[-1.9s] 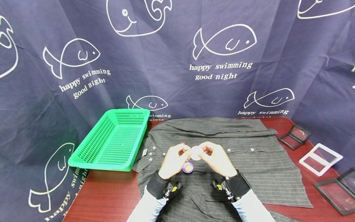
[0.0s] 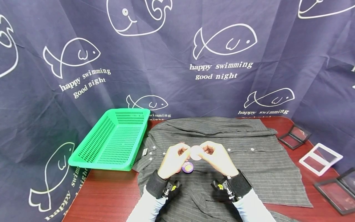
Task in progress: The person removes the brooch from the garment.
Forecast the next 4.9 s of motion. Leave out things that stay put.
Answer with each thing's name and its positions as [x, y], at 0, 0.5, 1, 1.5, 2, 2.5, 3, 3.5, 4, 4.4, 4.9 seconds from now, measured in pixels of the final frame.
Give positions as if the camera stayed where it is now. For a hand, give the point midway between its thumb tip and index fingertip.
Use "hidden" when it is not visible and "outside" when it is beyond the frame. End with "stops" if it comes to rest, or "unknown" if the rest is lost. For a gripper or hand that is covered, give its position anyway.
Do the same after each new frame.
red round brooch with white back: [196, 153] [193, 151] [188, 148] [188, 148] [187, 148] [188, 148] [189, 148] [203, 144] [219, 139] [233, 137] [252, 137]
left hand: [194, 152] [192, 150] [187, 147] [186, 147] [186, 147] [186, 147] [187, 147] [187, 145] [188, 149] [180, 152] [176, 161]
right hand: [201, 153] [203, 148] [201, 150] [197, 152] [196, 153] [196, 152] [200, 150] [212, 146] [228, 142] [244, 140] [261, 141]

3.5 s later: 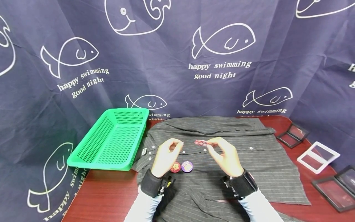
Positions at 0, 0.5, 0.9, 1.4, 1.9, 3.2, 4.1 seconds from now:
red round brooch with white back: [202, 143] [218, 138] [232, 136] [250, 136] [263, 139] [285, 136] [291, 138]
left hand: [186, 145] [187, 148] [179, 152] [175, 160] [175, 169] [174, 173] unknown
right hand: [211, 145] [227, 141] [242, 139] [260, 140] [273, 143] [295, 140] [299, 144]

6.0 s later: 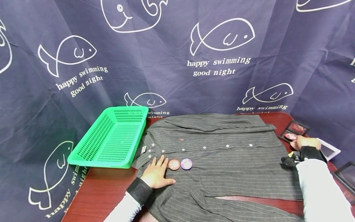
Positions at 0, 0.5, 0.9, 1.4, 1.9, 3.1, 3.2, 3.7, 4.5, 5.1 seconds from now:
small black hinged display case: [293, 133] [293, 133] [293, 133] [290, 133] [289, 132] [289, 135] [289, 135] [289, 137] stops

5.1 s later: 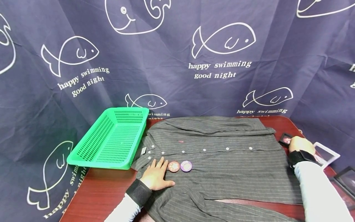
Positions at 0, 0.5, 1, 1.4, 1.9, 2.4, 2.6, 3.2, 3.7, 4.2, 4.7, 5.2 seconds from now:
right hand: [302, 146] [299, 147] [276, 129] [254, 126] [225, 139] [208, 147] [201, 150] [187, 159] [184, 164] [182, 166] stops

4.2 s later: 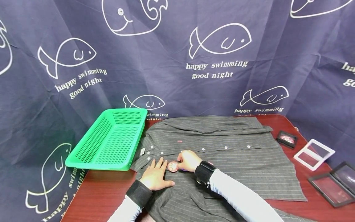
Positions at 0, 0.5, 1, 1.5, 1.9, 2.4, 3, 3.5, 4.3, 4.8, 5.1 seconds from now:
orange-red round brooch: [173, 166] [173, 166] [173, 167] [173, 167] [173, 166] [172, 166] [171, 169] [170, 171] [172, 174] stops
right hand: [181, 165] [181, 169] [182, 166] [182, 166] [181, 165] [180, 165] [180, 169] [180, 172] [181, 174] stops

